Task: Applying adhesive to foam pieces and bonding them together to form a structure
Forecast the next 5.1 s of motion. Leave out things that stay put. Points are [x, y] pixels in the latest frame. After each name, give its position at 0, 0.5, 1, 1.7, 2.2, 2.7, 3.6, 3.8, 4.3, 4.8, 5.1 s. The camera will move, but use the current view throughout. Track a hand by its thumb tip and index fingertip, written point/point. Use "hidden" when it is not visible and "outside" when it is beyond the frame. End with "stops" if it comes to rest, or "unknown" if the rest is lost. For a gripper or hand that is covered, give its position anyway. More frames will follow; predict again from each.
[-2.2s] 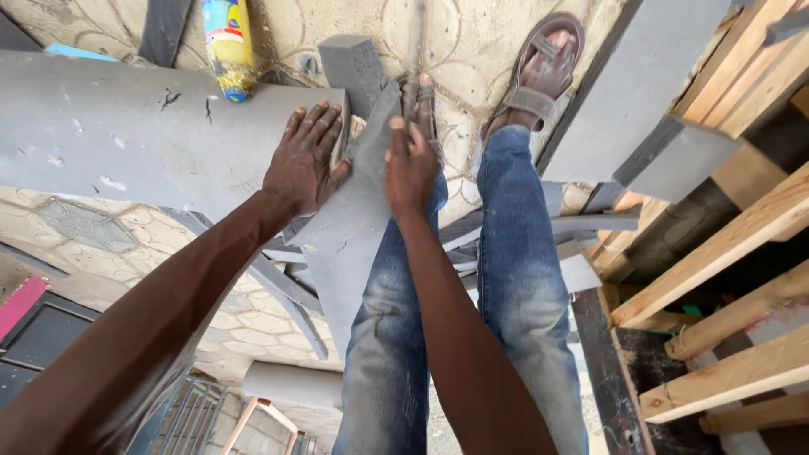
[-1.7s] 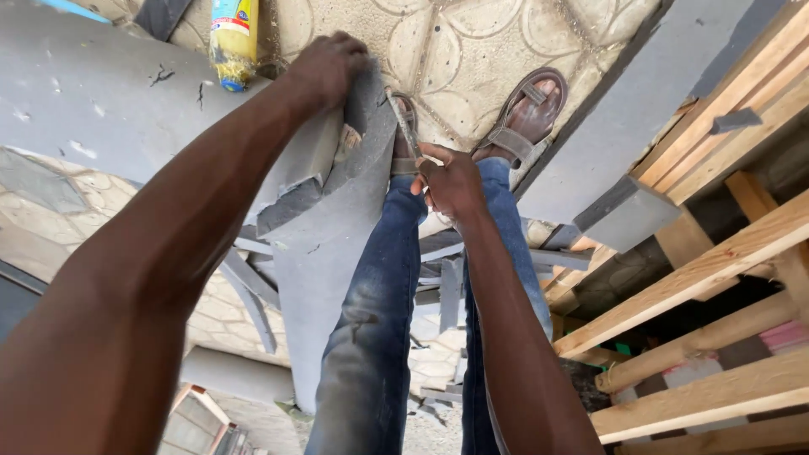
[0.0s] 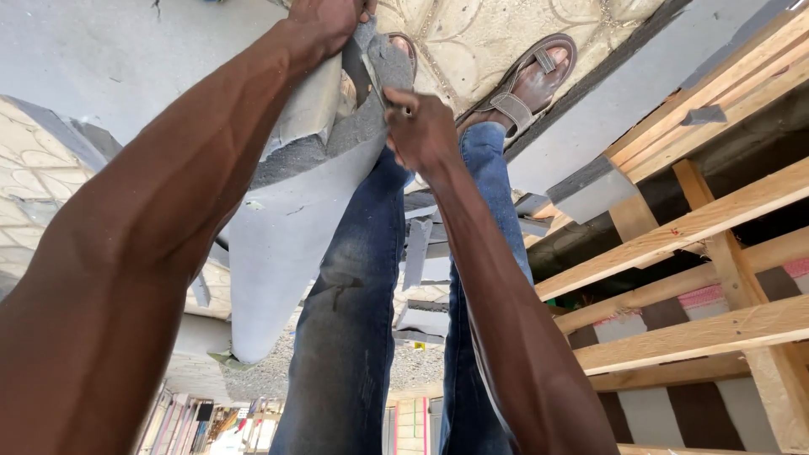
hacksaw blade: [373, 76] [360, 74] [355, 77] [360, 84] [430, 60] [443, 50] [388, 23] [360, 11] [390, 15] [419, 18] [400, 17]
grey foam block offcut: hidden hidden hidden [350, 12] outside outside hidden hidden hidden hidden hidden
right hand: [392, 109]/[386, 88] [381, 95]/[371, 85] [384, 87]/[370, 90] [378, 104]/[363, 92] [447, 114]/[448, 92] [403, 81]/[405, 74] [363, 60]/[363, 56] [341, 53]/[341, 52] [329, 50]/[328, 47] [374, 47]/[380, 43] [361, 44]/[367, 29]

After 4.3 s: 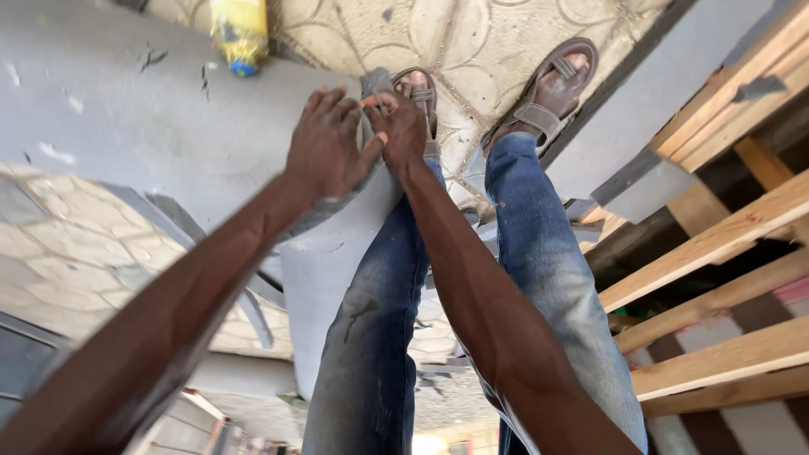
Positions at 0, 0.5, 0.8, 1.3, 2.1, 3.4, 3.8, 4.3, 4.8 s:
hacksaw blade: [417, 61] [443, 58] [425, 60] [390, 46] outside outside outside outside [166, 47]
left hand: [386, 131]/[363, 113] [388, 143]/[374, 110] [394, 141]/[380, 109] [377, 118]/[353, 89] [266, 109]/[216, 88] [167, 119]/[168, 101] [190, 97]/[145, 143] [178, 110]/[65, 95] [132, 116]/[103, 130]
right hand: [365, 101]/[363, 98] [405, 92]/[410, 86] [393, 90]/[396, 76] [368, 97]/[371, 86] [518, 46]/[531, 36] outside [539, 46]/[546, 48] outside [305, 84]/[319, 67]

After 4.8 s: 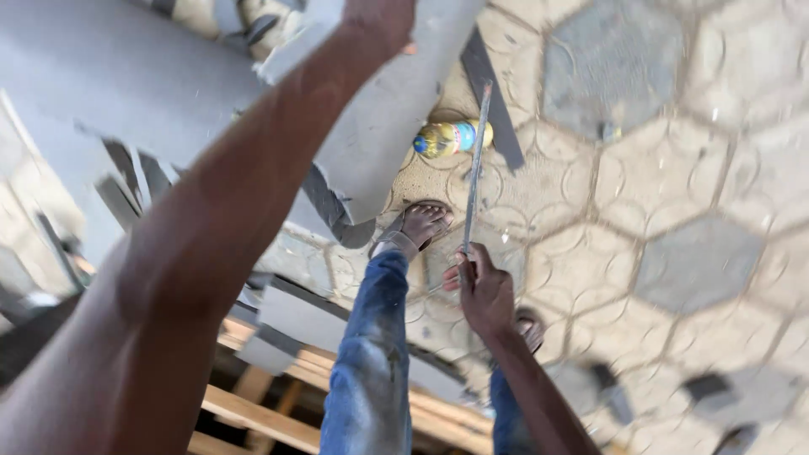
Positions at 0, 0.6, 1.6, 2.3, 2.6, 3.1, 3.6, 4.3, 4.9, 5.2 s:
hacksaw blade: [478, 167] [346, 182] [368, 215] [388, 213] [391, 227] [408, 246] [370, 216] [385, 215] [401, 199] [394, 201]
small grey foam scrap: hidden hidden [342, 283] [341, 297] [349, 287] [363, 313] [363, 365] stops
thin grey foam strip: hidden hidden hidden hidden hidden hidden hidden [354, 221] [360, 231] [365, 207]
left hand: [428, 44]/[424, 9] [361, 222]/[342, 218] [352, 225]/[344, 229] [346, 247]/[342, 244] [346, 253]/[350, 258] [336, 290]/[316, 290] [358, 224]/[365, 210] [358, 230]/[356, 226] [350, 232]/[346, 231] [367, 213]/[354, 201]
right hand: [457, 256]/[456, 252] [376, 234]/[379, 232] [385, 243]/[392, 234] [401, 243]/[405, 233] [407, 246]/[414, 259] [439, 290]/[441, 286] [384, 242]/[389, 226] [403, 245]/[409, 247] [422, 233]/[424, 227] [412, 233]/[417, 228]

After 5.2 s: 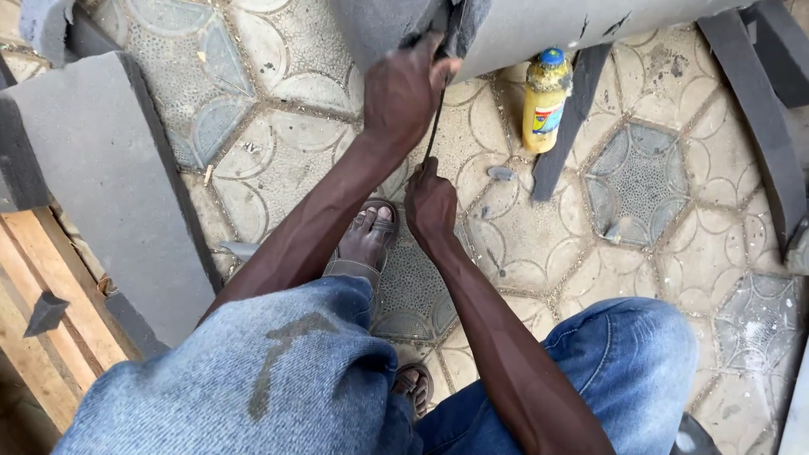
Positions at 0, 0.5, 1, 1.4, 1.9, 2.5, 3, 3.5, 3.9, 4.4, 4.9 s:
hacksaw blade: [437, 114] [442, 109] [439, 134] [440, 142] [437, 149] [439, 141] [438, 141] [438, 137] [436, 147] [436, 137] [431, 143]
thin grey foam strip: [446, 57] [445, 57] [440, 58] [430, 60] [424, 65] [422, 71] [419, 76] [417, 88] [412, 90] [408, 86] [406, 87]
left hand: [448, 61]/[434, 41] [434, 56]/[429, 53] [429, 68]/[422, 67] [423, 71]/[416, 68] [414, 73]/[410, 73] [408, 86]/[405, 83] [403, 95]/[402, 94] [397, 110]/[396, 109] [394, 110]/[391, 108] [387, 112]/[386, 109] [383, 110]/[382, 105]
right hand: [419, 169]/[421, 174] [423, 183]/[420, 196] [420, 203]/[426, 204] [428, 208]/[426, 228] [431, 210]/[426, 242] [426, 215]/[428, 228] [425, 218]/[432, 219] [424, 216]/[431, 219] [425, 219]/[433, 221] [428, 212]/[435, 215] [425, 215]/[433, 221]

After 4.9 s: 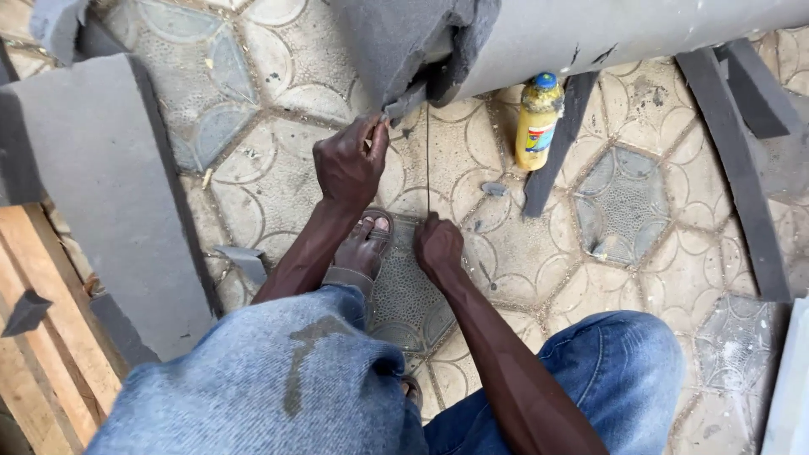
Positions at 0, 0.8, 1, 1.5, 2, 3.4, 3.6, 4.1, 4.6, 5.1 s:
hacksaw blade: [427, 158] [429, 161] [428, 157] [418, 179] [429, 203] [425, 192] [425, 192] [446, 191] [493, 119] [494, 32]
thin grey foam strip: [406, 102] [402, 103] [403, 106] [401, 112] [409, 117] [398, 214] stops
left hand: [383, 124]/[383, 119] [379, 130]/[377, 124] [379, 129]/[377, 122] [379, 144]/[378, 137] [392, 158]/[394, 150] [452, 36]/outside [453, 41]/outside outside [489, 100]/[487, 92] outside
right hand: [419, 227]/[426, 233] [428, 220]/[433, 228] [422, 221]/[430, 229] [424, 248]/[431, 256] [437, 158]/[431, 164] [495, 90]/[501, 97] [434, 195]/[447, 191] [447, 195]/[450, 199] [477, 159]/[492, 157] [482, 151]/[465, 169]

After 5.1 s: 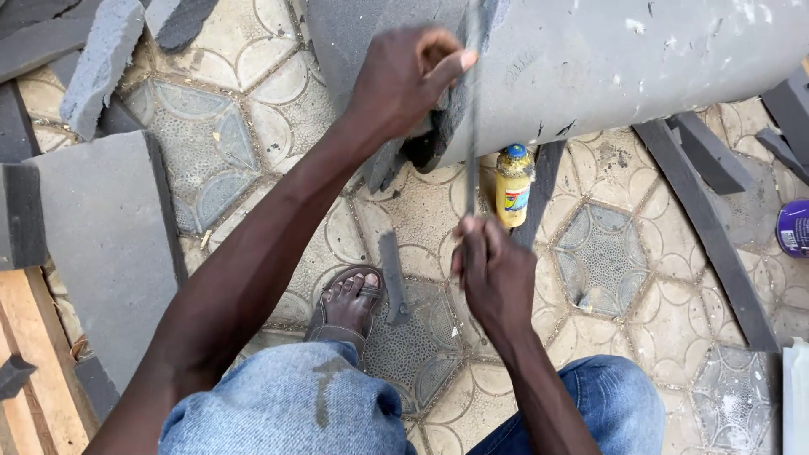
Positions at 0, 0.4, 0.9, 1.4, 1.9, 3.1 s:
hacksaw blade: [473, 126] [487, 61] [465, 103] [452, 138] [444, 154] [416, 213]
left hand: [467, 60]/[463, 78] [469, 64]/[470, 66] [470, 67]/[464, 73] [467, 60]/[461, 68] [464, 59]/[462, 63] [450, 105]/[445, 102]
right hand: [468, 223]/[454, 238] [482, 104]/[473, 126] [458, 161]/[452, 186] [445, 195]/[438, 208] [434, 210]/[426, 226] [400, 273]/[402, 278]

